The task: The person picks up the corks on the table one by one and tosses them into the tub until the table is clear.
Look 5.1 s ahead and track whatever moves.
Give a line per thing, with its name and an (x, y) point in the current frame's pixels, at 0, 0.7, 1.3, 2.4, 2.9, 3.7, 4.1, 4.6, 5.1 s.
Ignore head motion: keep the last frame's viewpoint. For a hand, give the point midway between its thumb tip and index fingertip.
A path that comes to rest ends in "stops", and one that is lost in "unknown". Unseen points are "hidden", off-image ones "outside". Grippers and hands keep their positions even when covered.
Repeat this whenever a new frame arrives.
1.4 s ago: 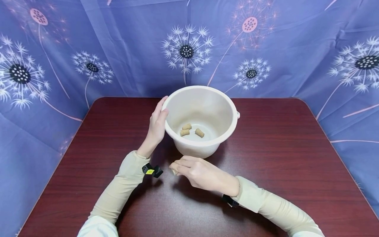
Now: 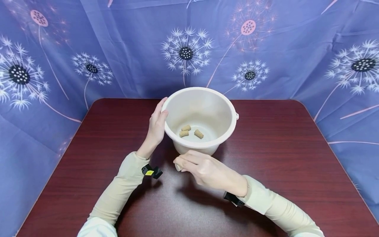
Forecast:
tan wine cork: (178, 167) (179, 166) (181, 164) (184, 159) (186, 156) (191, 150) (193, 146) (195, 143) (196, 140)
right hand: (182, 166) (182, 164) (184, 163) (187, 159) (188, 156) (192, 149) (195, 146) (196, 143) (198, 141)

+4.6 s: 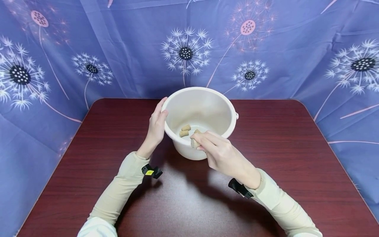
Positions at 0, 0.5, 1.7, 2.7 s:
tan wine cork: (195, 143) (196, 139) (199, 132) hidden
right hand: (196, 143) (197, 141) (202, 132) unknown

